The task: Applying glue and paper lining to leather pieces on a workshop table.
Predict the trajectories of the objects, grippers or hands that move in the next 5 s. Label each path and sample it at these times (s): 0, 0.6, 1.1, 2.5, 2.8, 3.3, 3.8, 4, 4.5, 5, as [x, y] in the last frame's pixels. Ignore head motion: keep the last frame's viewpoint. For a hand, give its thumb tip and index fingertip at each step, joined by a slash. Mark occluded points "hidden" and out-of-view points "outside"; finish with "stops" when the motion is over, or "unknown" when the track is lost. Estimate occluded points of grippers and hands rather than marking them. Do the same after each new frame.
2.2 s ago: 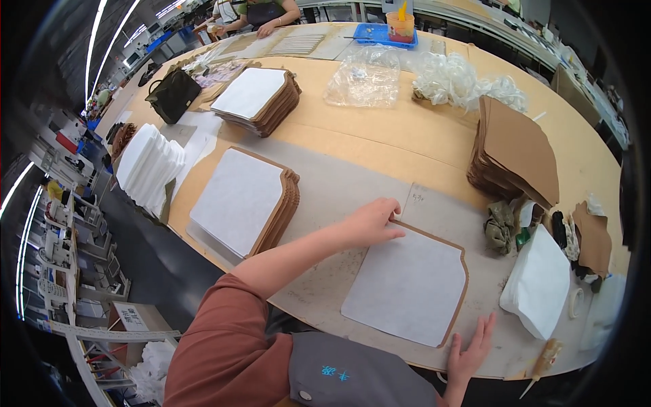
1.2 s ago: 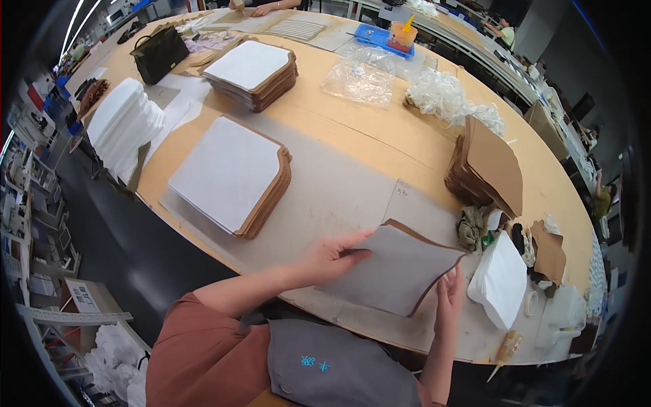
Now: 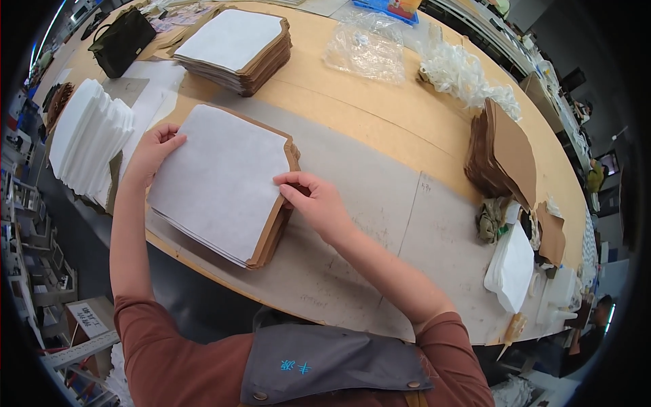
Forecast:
brown leather piece: [515, 151] [515, 151] [515, 151] [518, 148] [522, 149] [442, 255] [427, 260] [436, 256] [459, 248] [453, 248]
left hand: [184, 136]/[185, 135] [185, 144]/[183, 133] [151, 147]/[152, 127] [341, 265]/[351, 259] [342, 265]/[352, 259] [347, 273]/[359, 259] [350, 293]/[369, 269] [356, 279]/[377, 259] [428, 213]/[434, 204] [428, 210]/[426, 210]
right hand: [282, 188]/[276, 183] [282, 192]/[277, 187] [477, 385]/[434, 380] [516, 176]/[519, 175] [529, 170]/[529, 168] [431, 298]/[429, 295] [413, 305]/[414, 301] [425, 301]/[429, 296] [469, 275]/[464, 271] [466, 272]/[461, 271]

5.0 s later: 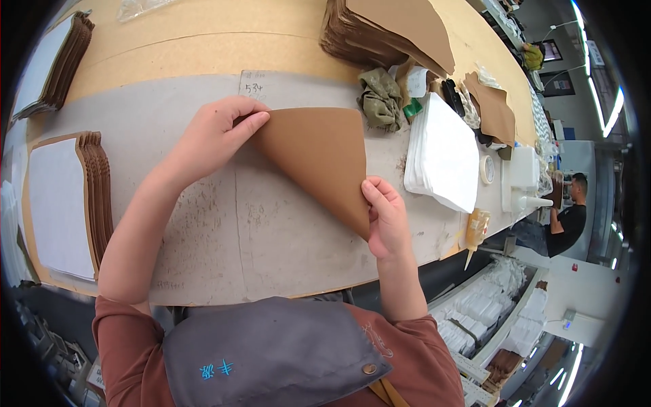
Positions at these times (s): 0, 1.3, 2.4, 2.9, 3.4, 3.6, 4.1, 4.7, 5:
brown leather piece: [323, 156] [415, 183] [382, 236] [288, 239] [289, 241] [287, 236] [295, 207] [293, 203] [288, 204]
left hand: [260, 116]/[265, 117] [327, 129]/[355, 134] [235, 161]/[273, 165] [235, 201]/[242, 188] [236, 231]/[243, 214] [230, 220]/[236, 204] [231, 184]/[231, 160] [231, 213]/[222, 170] [242, 245]/[252, 211]
right hand: [367, 182]/[360, 181] [477, 203]/[474, 184] [411, 299]/[413, 285] [304, 288]/[298, 261] [354, 207]/[361, 182] [354, 199]/[352, 191] [360, 163]/[364, 150] [351, 189]/[361, 158] [335, 213]/[342, 185]

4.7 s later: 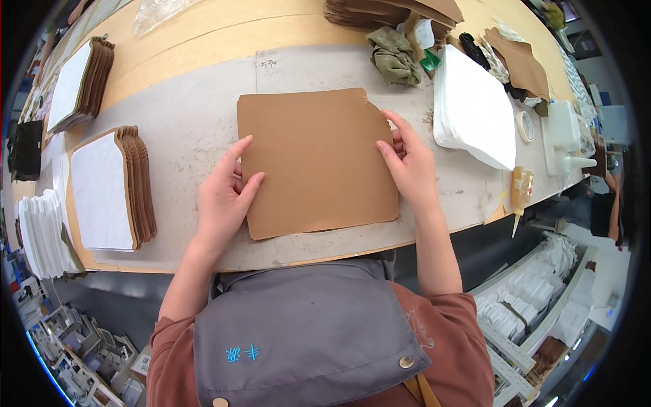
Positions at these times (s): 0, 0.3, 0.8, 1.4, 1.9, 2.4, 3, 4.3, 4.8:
left hand: [261, 179]/[249, 141] [274, 210]/[281, 175] [290, 252]/[301, 218] [281, 233]/[280, 197] [250, 215]/[246, 180] [252, 212]/[252, 188] [260, 214]/[260, 193] [262, 216]/[263, 199] [262, 215]/[264, 198]
right hand: [379, 147]/[385, 116] [364, 171]/[365, 141] [339, 201]/[340, 164] [323, 227]/[311, 213] [370, 137]/[375, 122] outside outside outside outside

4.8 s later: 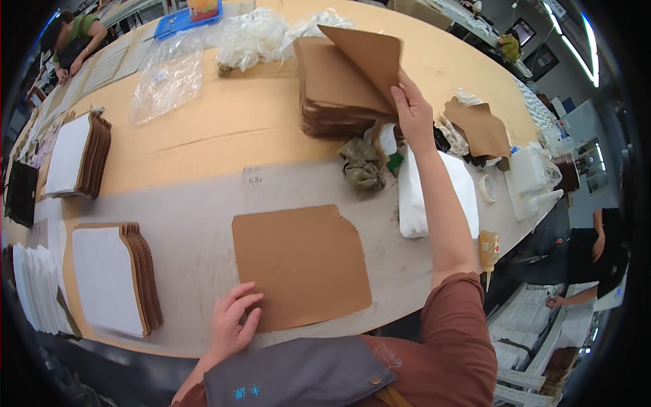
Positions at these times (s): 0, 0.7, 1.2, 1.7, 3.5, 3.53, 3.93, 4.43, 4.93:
pair of brown leather pieces: [370, 59] [375, 57] [369, 75] [363, 70] [414, 42] [425, 46] [302, 275] [306, 271] [314, 267]
left hand: [258, 311]/[259, 298] [259, 311]/[260, 299] [260, 310]/[262, 300] [260, 310]/[262, 301] [259, 308]/[261, 297] [256, 309]/[258, 297] [233, 287]/[258, 275] [241, 282]/[251, 266] [254, 292]/[251, 266]
right hand: [397, 87]/[398, 74] [400, 71]/[399, 64] [367, 97]/[354, 87] [375, 102]/[360, 86] [413, 72]/[416, 67] [415, 77]/[418, 71] [332, 322]/[339, 325] [347, 302]/[338, 297] [353, 291]/[363, 296]

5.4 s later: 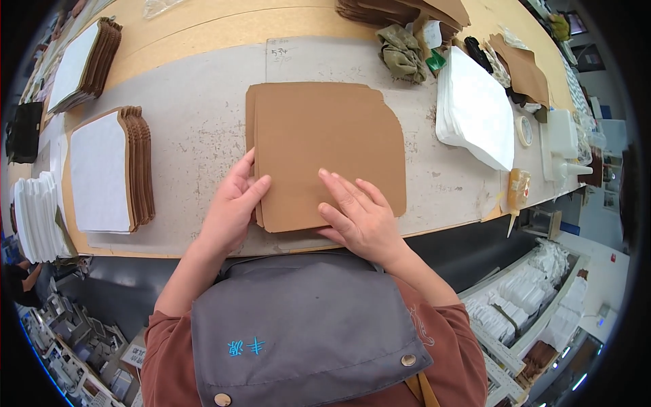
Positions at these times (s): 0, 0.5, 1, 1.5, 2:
pair of brown leather pieces: [328, 157] [437, 109] [417, 165] [409, 139] [401, 134]
left hand: [267, 176]/[267, 147] [274, 154]/[282, 134] [348, 140]/[346, 104] [344, 158]/[351, 113] [331, 144]/[342, 121]
right hand: [327, 224]/[312, 201] [446, 166]/[448, 140] [483, 179]/[470, 153] [474, 176]/[467, 150] [475, 173]/[465, 145]

